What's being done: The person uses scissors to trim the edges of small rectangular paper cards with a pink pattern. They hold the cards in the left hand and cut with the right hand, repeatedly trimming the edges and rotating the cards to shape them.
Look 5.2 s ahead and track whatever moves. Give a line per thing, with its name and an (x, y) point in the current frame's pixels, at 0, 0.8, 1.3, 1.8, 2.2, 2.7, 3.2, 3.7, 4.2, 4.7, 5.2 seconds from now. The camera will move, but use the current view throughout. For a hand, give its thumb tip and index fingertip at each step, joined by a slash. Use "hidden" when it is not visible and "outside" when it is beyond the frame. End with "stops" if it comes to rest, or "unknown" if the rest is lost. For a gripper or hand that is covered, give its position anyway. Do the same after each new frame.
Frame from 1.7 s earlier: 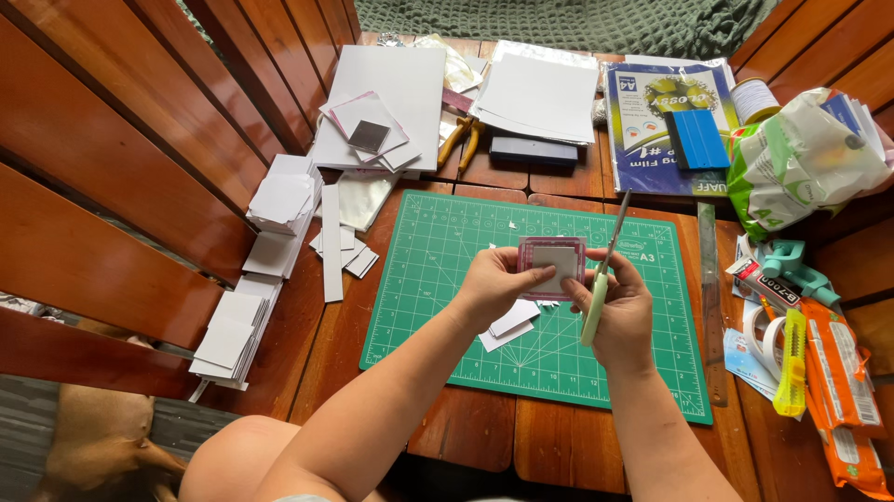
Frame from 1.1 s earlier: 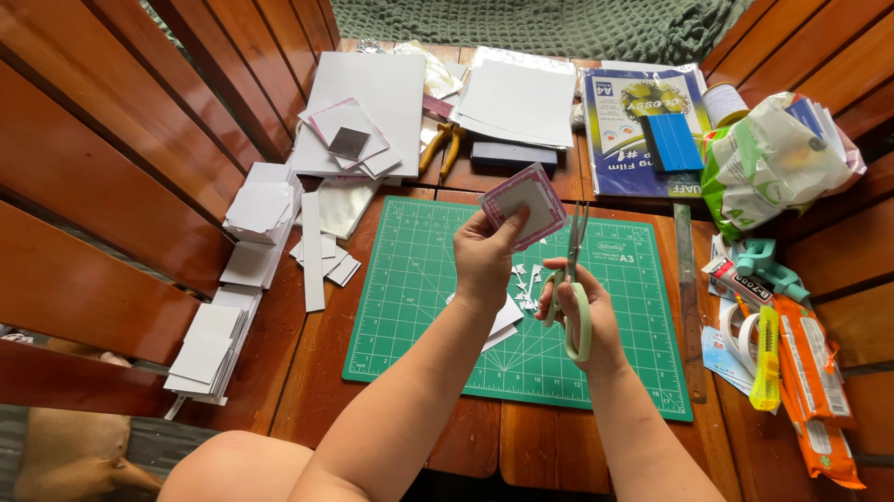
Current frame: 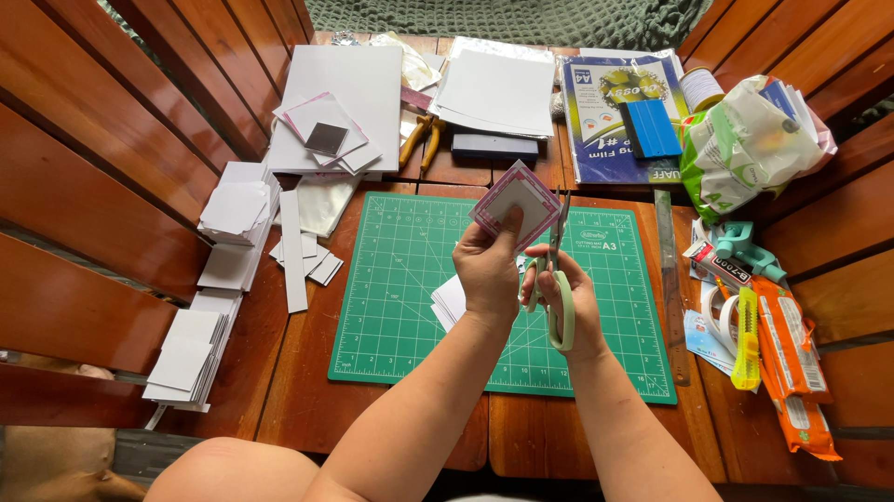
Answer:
left hand: (518, 213)/(513, 210) (519, 212)/(514, 208) (520, 213)/(515, 210) (521, 212)/(518, 209) (525, 213)/(519, 209) (522, 212)/(519, 209) (523, 200)/(514, 199) (526, 201)/(520, 206) (524, 201)/(517, 206) (524, 200)/(517, 203) (513, 210)/(503, 194)

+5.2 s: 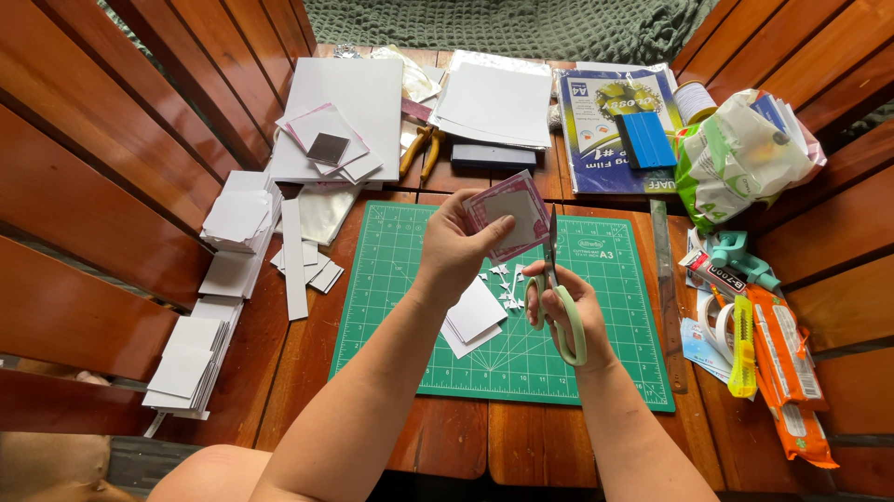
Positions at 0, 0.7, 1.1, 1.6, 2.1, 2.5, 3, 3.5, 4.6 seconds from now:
stack of pink-patterned cards: (507, 216) (505, 242) (509, 260) (491, 262) (482, 262) (483, 261) (486, 260) (536, 261) (543, 260)
scissors with pale green handles: (550, 280) (551, 283) (552, 287) (552, 298) (547, 303) (545, 301) (547, 297) (570, 288) (576, 287)
left hand: (513, 218)/(503, 203) (508, 242)/(496, 239) (519, 266)/(518, 254) (504, 268)/(502, 255) (483, 271)/(483, 257) (483, 269)/(482, 255) (494, 271)/(496, 258) (550, 263)/(546, 258) (555, 259)/(551, 251)
right hand: (544, 292)/(524, 271) (546, 300)/(526, 278) (536, 309)/(531, 292) (550, 323)/(531, 297) (537, 332)/(523, 308) (537, 331)/(523, 306) (538, 327)/(524, 303) (547, 305)/(546, 285) (543, 303)/(551, 285)

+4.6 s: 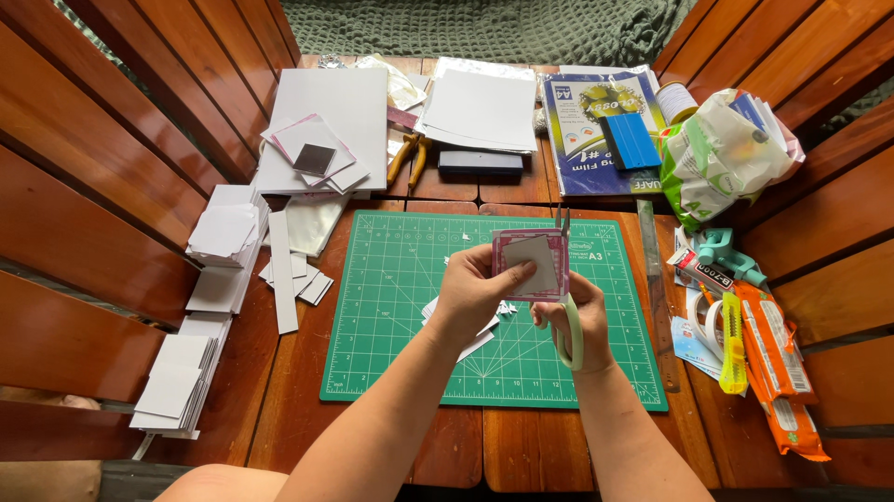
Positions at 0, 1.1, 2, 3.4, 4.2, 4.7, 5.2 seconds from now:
stack of pink-patterned cards: (529, 265) (506, 261) (478, 259) (475, 249) (476, 244) stops
scissors with pale green handles: (564, 290) (551, 292) (546, 280) (536, 274) (521, 292) stops
left hand: (542, 264)/(538, 256) (509, 268)/(513, 254) (487, 265)/(486, 255) (487, 246)/(483, 244) (486, 246)/(483, 236) (489, 247)/(488, 245) (490, 248)/(490, 244)
right hand: (532, 308)/(540, 289) (534, 313)/(531, 284) (539, 298)/(522, 278) (519, 274)/(523, 260) (510, 305)/(496, 278) stops

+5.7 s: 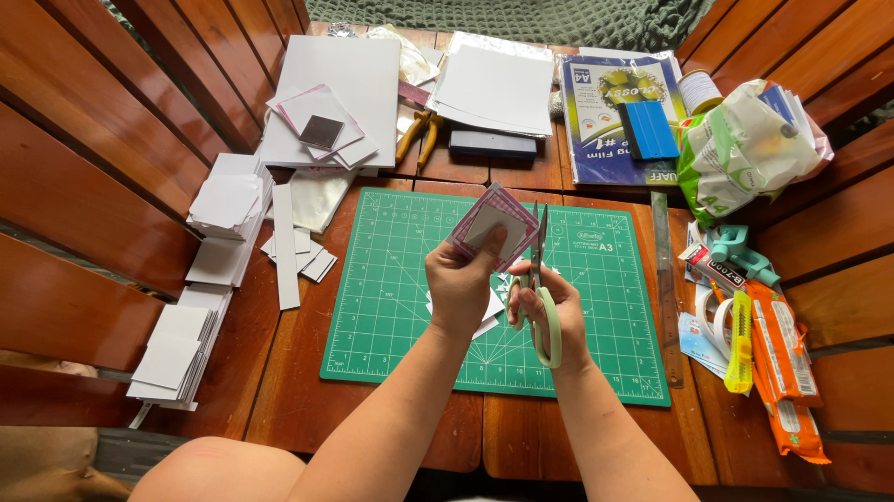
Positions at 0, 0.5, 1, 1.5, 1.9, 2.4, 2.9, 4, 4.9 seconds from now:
stack of pink-patterned cards: (494, 229) (492, 218) (492, 217) (492, 216) (494, 216) (491, 216) (490, 217) (495, 257) (521, 261)
scissors with pale green handles: (535, 280) (536, 283) (531, 282) (533, 285) (535, 284) (534, 285) (536, 285) (551, 294) (563, 286)
left hand: (503, 232)/(505, 227) (502, 219)/(501, 214) (501, 223)/(502, 210) (504, 224)/(505, 214) (507, 224)/(506, 213) (506, 225)/(505, 212) (505, 223)/(499, 204) (506, 271)/(504, 262) (540, 264)/(535, 255)
right hand: (521, 292)/(511, 271) (528, 298)/(510, 271) (524, 306)/(505, 275) (521, 306)/(506, 278) (522, 306)/(508, 280) (522, 305)/(508, 281) (517, 306)/(511, 279) (544, 321)/(525, 297) (548, 309)/(545, 293)

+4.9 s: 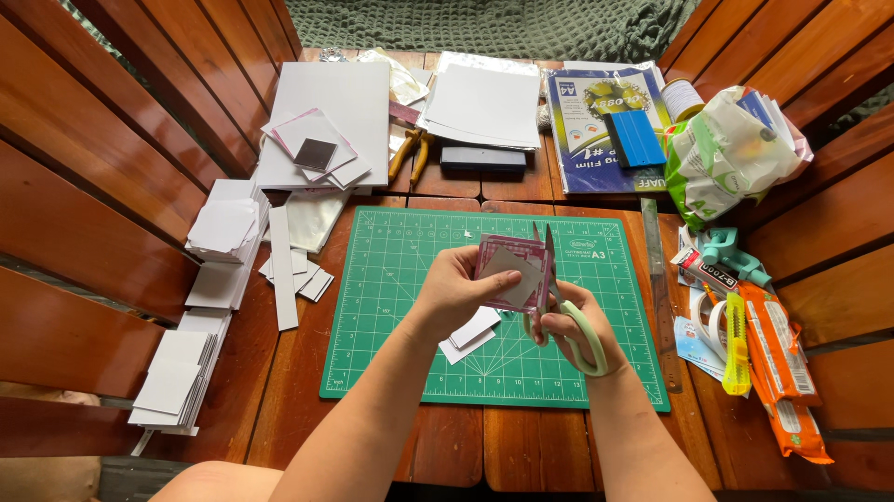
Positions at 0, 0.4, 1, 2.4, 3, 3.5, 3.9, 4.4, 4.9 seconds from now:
stack of pink-patterned cards: (510, 273) (512, 274) (519, 275) (495, 267) (495, 266) (472, 269) (495, 316) (520, 263) (490, 246)
scissors with pale green handles: (553, 296) (548, 297) (553, 299) (544, 297) (546, 299) (558, 283) (535, 291) (565, 273) (532, 287)
left hand: (528, 275)/(523, 267) (530, 277)/(524, 268) (535, 278)/(531, 269) (502, 279)/(503, 267) (505, 279)/(505, 266) (489, 280)/(479, 270) (495, 329)/(493, 318) (528, 266)/(521, 271) (498, 243)/(492, 245)
right hand: (539, 320)/(536, 303) (528, 318)/(530, 307) (523, 318)/(528, 295) (528, 318)/(524, 291) (527, 319)/(523, 293) (551, 293)/(529, 285) (510, 317)/(514, 282) (529, 272)/(553, 260) (519, 297)/(514, 274)

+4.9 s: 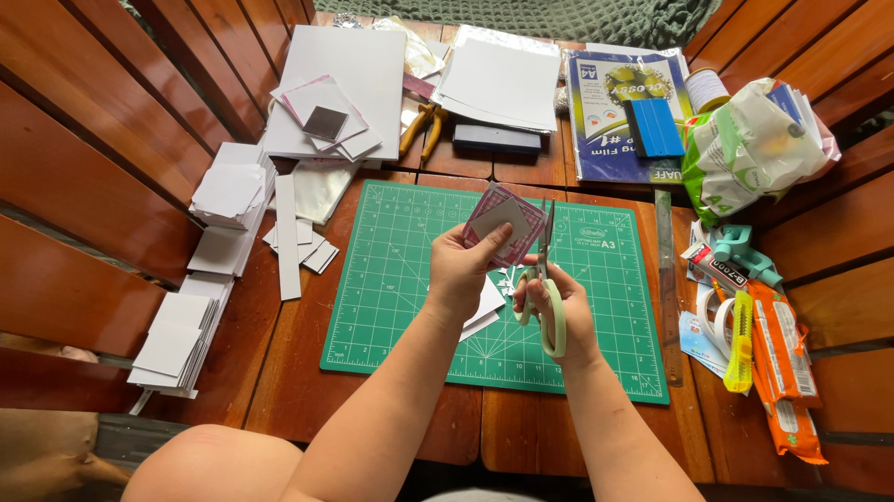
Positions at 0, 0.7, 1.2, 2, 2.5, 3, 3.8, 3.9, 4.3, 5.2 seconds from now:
stack of pink-patterned cards: (503, 227) (505, 226) (505, 226) (507, 228) (504, 228) (486, 225) (485, 225) (485, 225) (486, 225) (503, 248)
scissors with pale green handles: (542, 272) (547, 277) (547, 275) (548, 276) (548, 278) (530, 286) (532, 288) (532, 288) (533, 288) (556, 292)
left hand: (512, 224)/(505, 226) (516, 229)/(509, 229) (519, 229)/(512, 230) (524, 231)/(516, 231) (516, 229)/(509, 233) (497, 233)/(488, 230) (500, 235)/(487, 232) (500, 235)/(487, 231) (498, 234)/(489, 231) (518, 260)/(514, 241)
right hand: (528, 281)/(524, 258) (537, 292)/(528, 258) (535, 293)/(527, 258) (536, 291)/(527, 267) (535, 292)/(524, 269) (526, 309)/(508, 279) (524, 312)/(509, 285) (524, 311)/(509, 286) (525, 312)/(512, 286) (551, 316)/(532, 289)

